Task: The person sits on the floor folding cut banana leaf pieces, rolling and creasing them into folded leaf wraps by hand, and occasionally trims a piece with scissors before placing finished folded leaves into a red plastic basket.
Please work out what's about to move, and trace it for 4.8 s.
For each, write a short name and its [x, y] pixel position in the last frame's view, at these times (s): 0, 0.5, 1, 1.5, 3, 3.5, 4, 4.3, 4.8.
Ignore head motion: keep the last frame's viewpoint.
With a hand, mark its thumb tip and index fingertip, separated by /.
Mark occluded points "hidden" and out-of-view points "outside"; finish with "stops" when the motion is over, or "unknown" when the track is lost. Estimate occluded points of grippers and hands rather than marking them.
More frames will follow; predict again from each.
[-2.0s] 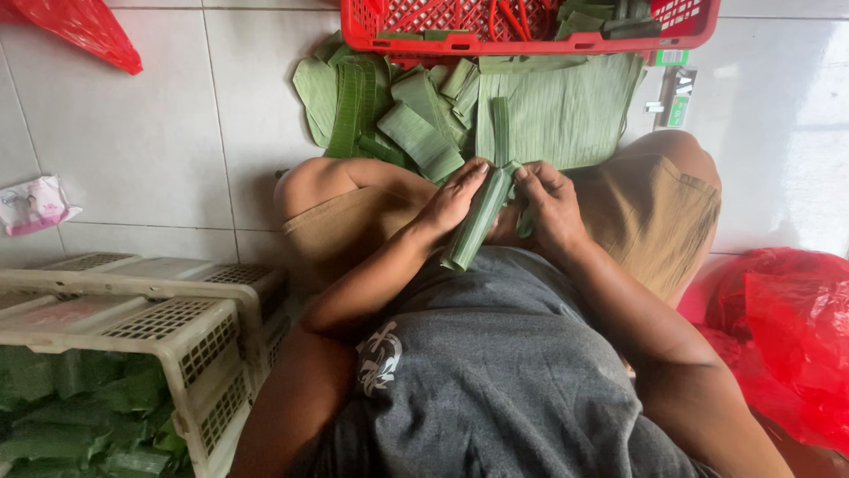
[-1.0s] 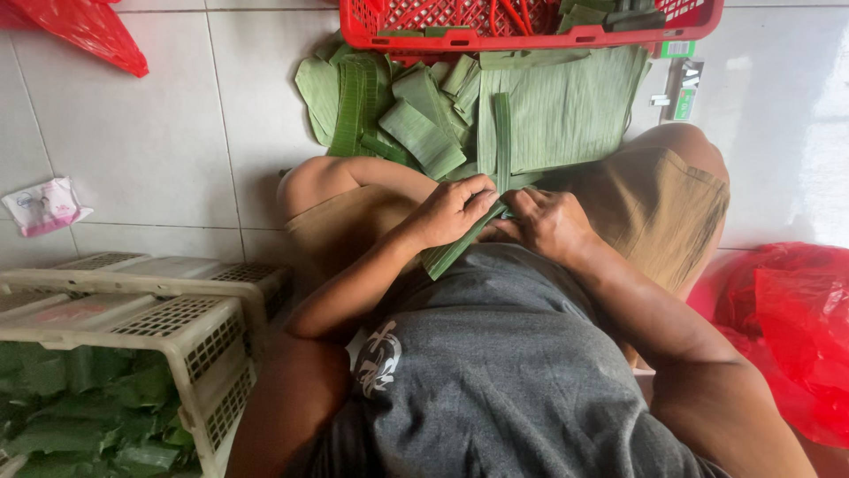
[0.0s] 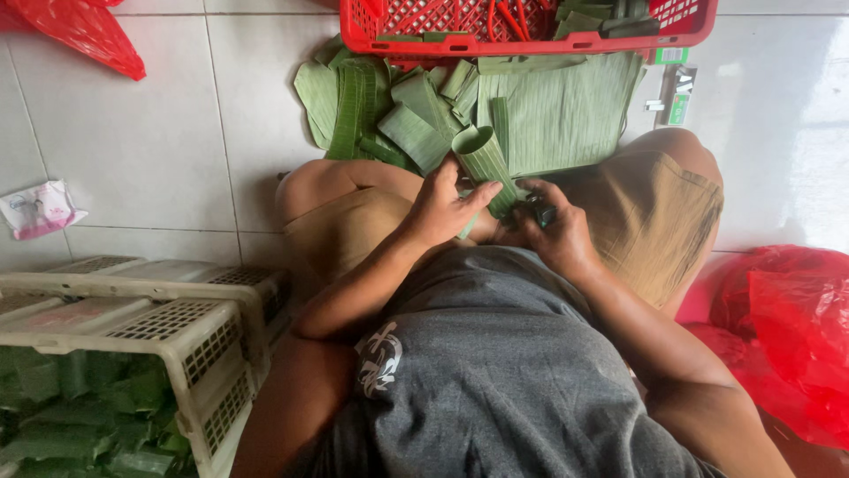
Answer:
folded banana leaf wrap: [487, 170] [494, 224] [481, 245] [484, 241] [476, 229] [468, 239] [467, 246] [466, 245] [457, 175]
teal stapler: [537, 211] [543, 226] [522, 223] [523, 224] [524, 235] [505, 228] [494, 229] [491, 224] [552, 131]
left hand: [493, 187]/[488, 157] [498, 193]/[500, 191] [474, 220]/[479, 211] [467, 214]/[474, 210] [479, 193]/[489, 202] [481, 205]/[483, 208] [486, 215]/[481, 211] [484, 212]/[477, 211] [449, 146]/[464, 152]
right hand: [521, 212]/[523, 188] [516, 199]/[520, 188] [498, 216]/[492, 207] [494, 222]/[491, 215] [518, 197]/[513, 214] [491, 249]/[500, 199] [486, 241]/[497, 210] [482, 238]/[492, 209] [538, 149]/[552, 116]

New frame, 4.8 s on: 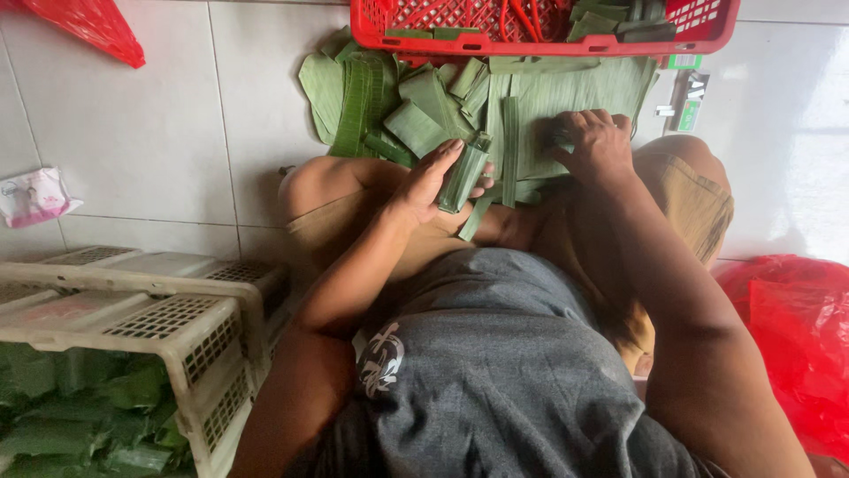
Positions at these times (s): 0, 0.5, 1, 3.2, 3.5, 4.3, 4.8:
folded banana leaf wrap: [463, 175] [459, 159] [465, 155] hidden hidden hidden hidden
red-handled scissors: [520, 16] [520, 16] [530, 4] [560, 143] [589, 11] stops
cut banana leaf piece: [359, 105] [359, 105] [359, 105] [359, 105] [359, 105] [368, 82] [412, 106]
left hand: [457, 146]/[471, 152] [465, 136]/[472, 134] [469, 129]/[479, 124] [40, 341]/[11, 335] [335, 117]/[319, 98] [385, 105]/[354, 83] [415, 93]/[415, 85]
right hand: [546, 151]/[561, 118] [530, 7]/[543, 5] [526, 12]/outside [563, 168]/[582, 151] [599, 32]/[619, 25] [567, 26]/[571, 8] [484, 120]/[485, 113]

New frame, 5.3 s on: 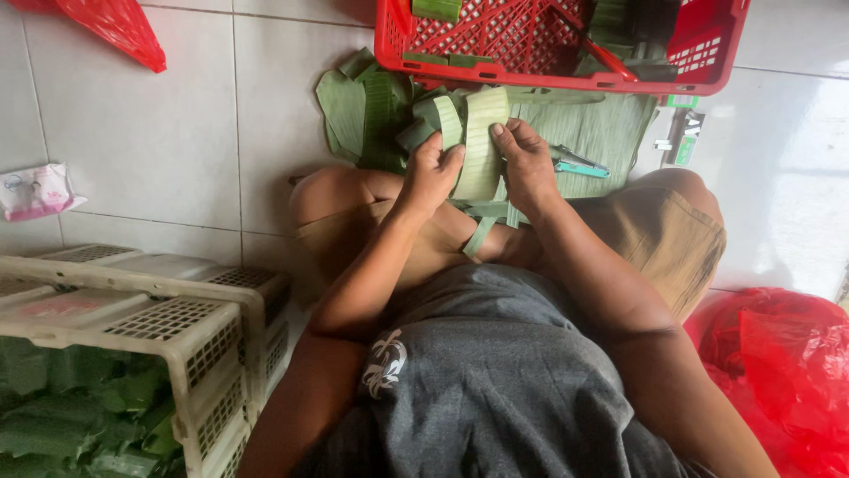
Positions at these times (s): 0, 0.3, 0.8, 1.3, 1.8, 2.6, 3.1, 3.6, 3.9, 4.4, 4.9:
cut banana leaf piece: [482, 143] [489, 137] [488, 139] [486, 134] [486, 147] [491, 149] [498, 175] [516, 172] [509, 197] [496, 208] [481, 237]
narrow banana leaf strip: [447, 122] [439, 120] [435, 126] stops
small green leaf roll: [436, 8] [436, 8] [436, 8] [436, 8] [436, 8] [459, 16] [489, 158] [513, 186] [509, 192] hidden hidden
left hand: [463, 150]/[466, 138] [454, 143]/[438, 119] [475, 144]/[483, 150] [486, 149]/[489, 137] [490, 136]/[495, 125] [493, 137]/[502, 124] [474, 131]/[500, 134] [493, 181]/[509, 170] [501, 202]/[512, 180] [467, 209]/[488, 192] [479, 255]/[484, 223]
right hand: [497, 130]/[489, 127] [507, 128]/[499, 121] [506, 131]/[504, 135] [504, 125]/[501, 131] [455, 11]/[451, 1] [450, 18]/outside [507, 180]/[505, 159] [530, 209]/[537, 194] [522, 223]/[542, 198] [508, 235]/[513, 204] [488, 266]/[496, 228]

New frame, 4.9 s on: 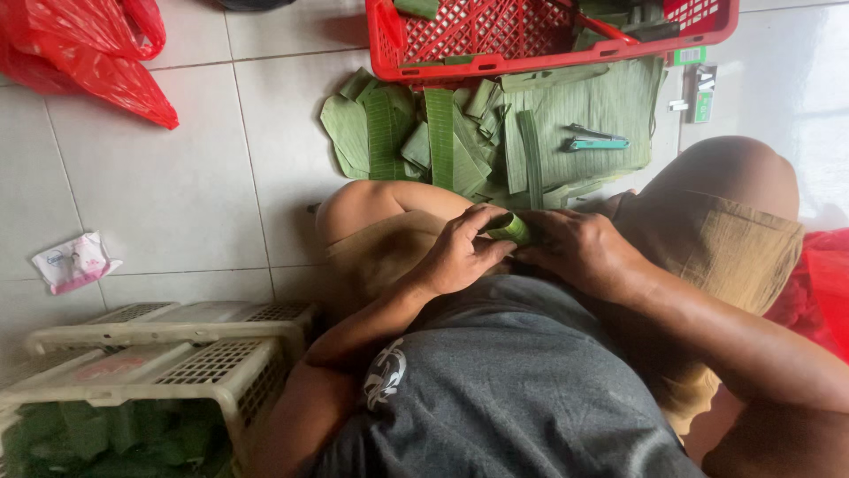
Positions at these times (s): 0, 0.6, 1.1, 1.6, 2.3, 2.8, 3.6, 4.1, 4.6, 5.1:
cut banana leaf piece: [509, 228] [533, 206] [563, 146] [591, 113] hidden hidden hidden hidden hidden hidden
large banana leaf wrapper: [581, 125] [581, 125] [595, 116] [594, 132] [615, 178] [597, 144] [581, 150] [570, 183] [582, 221] [573, 233]
left hand: [511, 247]/[510, 213] [508, 153]/[514, 138] [522, 95]/[512, 95] [550, 103]/[542, 115] [549, 153]/[542, 121] [544, 156]/[546, 150] [542, 154]/[534, 135] [553, 175]/[546, 138] [562, 218]/[545, 177] [543, 196]/[543, 185]
right hand: [523, 256]/[524, 216] [562, 234]/[550, 197] [576, 165]/[576, 139] [593, 134]/[607, 109] [566, 162]/[569, 143] [589, 156]/[583, 129] [557, 161]/[560, 143] [554, 161]/[554, 156] [554, 190]/[554, 186] [562, 185]/[562, 189]

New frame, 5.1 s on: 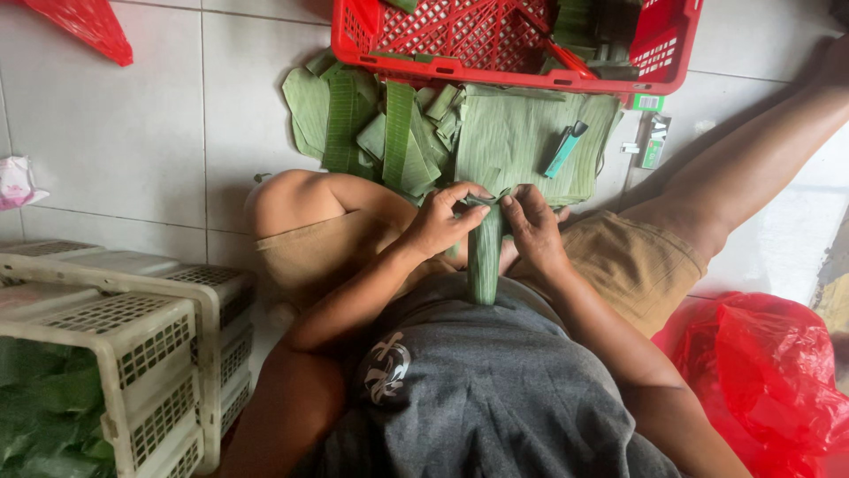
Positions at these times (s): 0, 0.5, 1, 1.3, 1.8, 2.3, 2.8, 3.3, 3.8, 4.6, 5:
teal stapler: [564, 150] [564, 150] [564, 150] [564, 150] [564, 150] [564, 150] [564, 150] [566, 138] [528, 202] [510, 217] [504, 216]
large banana leaf wrapper: [484, 248] [484, 251] [489, 248] [485, 252] [491, 250] [491, 256] [485, 234] [465, 226] [464, 231] [458, 233] [456, 243]
left hand: [483, 209]/[486, 198] [487, 204]/[489, 197] [486, 202]/[491, 197] [478, 211]/[484, 203] [481, 203]/[490, 198] [498, 215]/[491, 208] [476, 188]/[498, 201] [464, 182]/[477, 190] [473, 185]/[484, 193] [477, 184]/[485, 191] [479, 201]/[480, 198]
right hand: [506, 202]/[506, 205] [498, 216]/[508, 193] [508, 203]/[506, 203] [510, 208]/[504, 208] [509, 215]/[510, 206] [512, 217]/[514, 208] [513, 191]/[518, 188] [569, 143]/[576, 130] [520, 213]/[519, 188] [499, 230]/[503, 176] [490, 236]/[498, 194]

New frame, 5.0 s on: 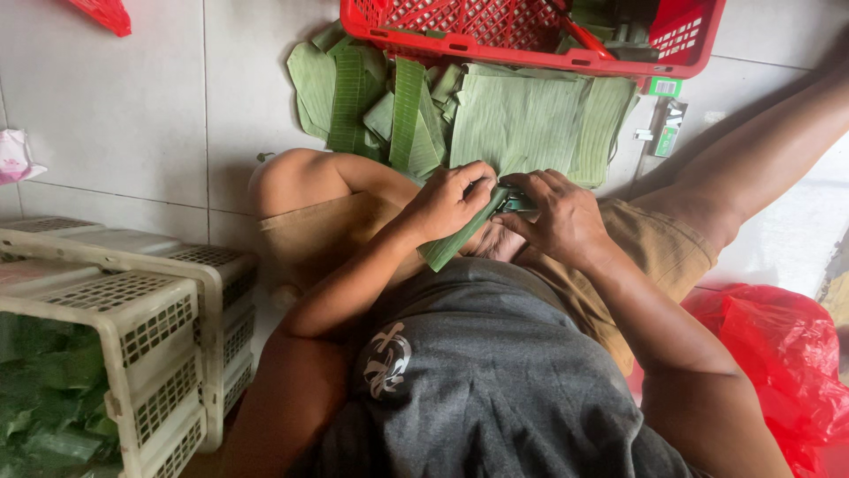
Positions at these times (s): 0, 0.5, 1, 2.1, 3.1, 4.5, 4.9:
teal stapler: [517, 200] [520, 191] [559, 170] [541, 186] hidden [544, 175] [505, 242]
large banana leaf wrapper: [464, 228] [467, 223] [498, 132] [508, 187] [519, 209] [479, 195] [465, 196]
left hand: [489, 185]/[490, 182] [484, 179]/[487, 186] [477, 136]/[494, 114] [496, 158]/[506, 144] [491, 179]/[500, 169] [495, 153]/[502, 155] [470, 155]/[480, 157]
right hand: [500, 222]/[509, 179] [511, 206]/[512, 165] [538, 173]/[552, 137] [508, 181]/[537, 143] [526, 176]/[524, 172] [520, 161]/[528, 159] [492, 237]/[491, 218]

